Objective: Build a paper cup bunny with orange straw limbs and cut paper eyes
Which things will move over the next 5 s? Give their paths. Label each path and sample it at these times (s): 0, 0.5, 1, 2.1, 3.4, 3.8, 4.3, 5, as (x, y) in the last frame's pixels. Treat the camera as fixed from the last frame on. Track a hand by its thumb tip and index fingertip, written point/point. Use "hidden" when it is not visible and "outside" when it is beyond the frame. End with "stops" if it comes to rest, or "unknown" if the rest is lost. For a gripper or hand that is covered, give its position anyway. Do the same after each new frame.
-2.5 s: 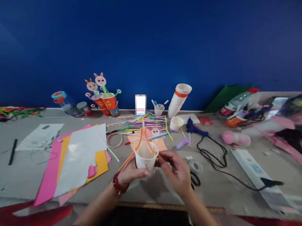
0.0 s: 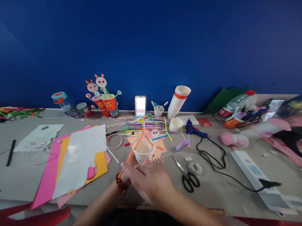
white paper cup with orange straw limbs: (144, 151) (148, 165) (151, 176) (145, 186) (139, 188) (141, 181) (137, 188) (139, 191)
right hand: (135, 175)/(124, 166) (158, 145)/(155, 143) (153, 149)/(155, 152) (147, 156)/(149, 158) (149, 155)/(150, 159) (148, 153)/(150, 159) (148, 157)/(148, 162) (151, 159)/(149, 166)

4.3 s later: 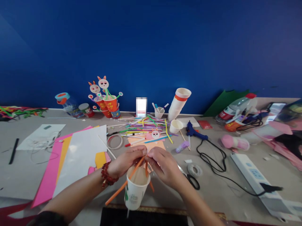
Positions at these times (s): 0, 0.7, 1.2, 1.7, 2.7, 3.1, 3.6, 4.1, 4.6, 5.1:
white paper cup with orange straw limbs: (136, 188) (139, 191) (144, 180) (144, 182) (145, 181) (145, 171) (149, 172) (150, 168) (149, 161) (145, 159)
left hand: (149, 151)/(143, 157) (153, 152)/(145, 159) (151, 158)/(149, 159) (152, 157)/(149, 157) (149, 155)/(150, 151) (147, 173)/(148, 153) (151, 179)/(148, 147) (136, 162)/(134, 143) (140, 169)/(144, 149) (140, 157)/(144, 146)
right hand: (148, 158)/(148, 163) (150, 160)/(148, 166) (151, 154)/(153, 160) (150, 152)/(152, 158) (152, 148)/(153, 157) (153, 149)/(153, 156) (156, 151)/(155, 156) (154, 166)/(151, 151) (157, 155)/(154, 143) (182, 170)/(179, 162)

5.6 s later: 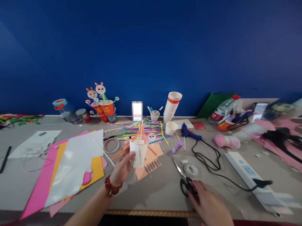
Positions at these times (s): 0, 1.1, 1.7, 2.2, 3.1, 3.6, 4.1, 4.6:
white paper cup with orange straw limbs: (138, 154) (142, 152) (147, 154) (146, 153) (139, 154) (141, 161) (144, 174) (140, 162)
black-handled scissors: (185, 181) (146, 191) (145, 188) (145, 187) (170, 185) (169, 188) stops
left hand: (133, 151)/(134, 143) (144, 160)/(137, 139) (147, 166)/(142, 142) (147, 165)/(141, 142) (133, 151)/(134, 139) (135, 160)/(135, 144) (137, 170)/(139, 155) (134, 156)/(139, 148)
right hand: (191, 190)/(189, 188) (142, 205)/(149, 195) (142, 201)/(149, 192) (137, 196)/(151, 189) (176, 191)/(175, 185) (167, 158)/(164, 155) (148, 149)/(146, 151) (151, 167)/(149, 152)

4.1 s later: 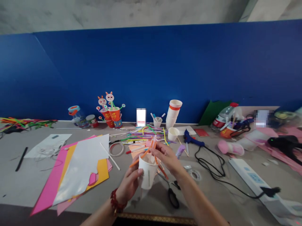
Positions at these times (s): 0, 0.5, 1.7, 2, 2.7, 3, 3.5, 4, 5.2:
white paper cup with orange straw limbs: (148, 171) (144, 161) (146, 167) (149, 168) (151, 171) (151, 173) (153, 175) (153, 177) (152, 172)
left hand: (142, 169)/(143, 155) (138, 156)/(143, 150) (140, 163)/(146, 154) (141, 166)/(147, 153) (138, 163)/(141, 160) (137, 164)/(140, 161) (140, 167)/(145, 165) (141, 165)/(143, 160) (143, 160)/(144, 155)
right hand: (151, 148)/(150, 151) (155, 165)/(153, 152) (161, 170)/(160, 164) (162, 164)/(163, 157) (164, 163)/(162, 159) (165, 163)/(162, 160) (166, 164)/(163, 162) (165, 166)/(162, 164) (161, 160)/(160, 164)

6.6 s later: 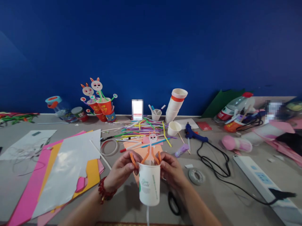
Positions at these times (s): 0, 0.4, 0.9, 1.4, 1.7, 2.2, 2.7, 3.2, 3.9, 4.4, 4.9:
white paper cup with orange straw limbs: (150, 182) (149, 184) (150, 183) (145, 174) (143, 168) (141, 167) (141, 167) (142, 168) (151, 183) (151, 185) (151, 186)
left hand: (135, 164)/(137, 161) (137, 167)/(135, 164) (140, 169)/(137, 164) (137, 175)/(143, 150) (142, 174)/(142, 148) (141, 171)/(136, 145) (142, 170)/(137, 145) (143, 169)/(140, 149) (156, 190)/(153, 164) (153, 190)/(154, 163) (153, 189)/(154, 163)
right hand: (160, 163)/(159, 163) (160, 166)/(159, 165) (161, 167)/(160, 165) (160, 166)/(157, 161) (159, 166)/(153, 156) (157, 163)/(154, 157) (154, 163)/(152, 155) (156, 166)/(149, 158) (157, 158)/(157, 159) stops

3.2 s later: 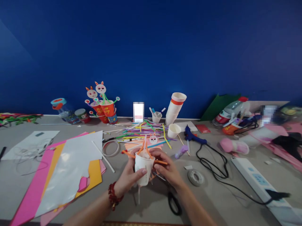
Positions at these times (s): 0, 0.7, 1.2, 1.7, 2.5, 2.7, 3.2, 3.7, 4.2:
white paper cup with orange straw limbs: (143, 168) (152, 182) (153, 184) (152, 185) (152, 183) (150, 178) (142, 169) (142, 168) (139, 162)
left hand: (145, 169)/(141, 149) (157, 188)/(154, 164) (154, 188)/(154, 164) (154, 187)/(155, 164) (153, 184)/(153, 162) (149, 176)/(148, 157) (141, 166)/(138, 149) (142, 166)/(139, 148) (141, 156)/(138, 148)
right hand: (157, 165)/(151, 158) (158, 158)/(158, 159) (158, 158)/(158, 160) (158, 157)/(158, 159) (158, 157)/(157, 159) (164, 156)/(160, 156) (157, 163)/(159, 164) (155, 163)/(159, 161) (164, 152)/(160, 150)

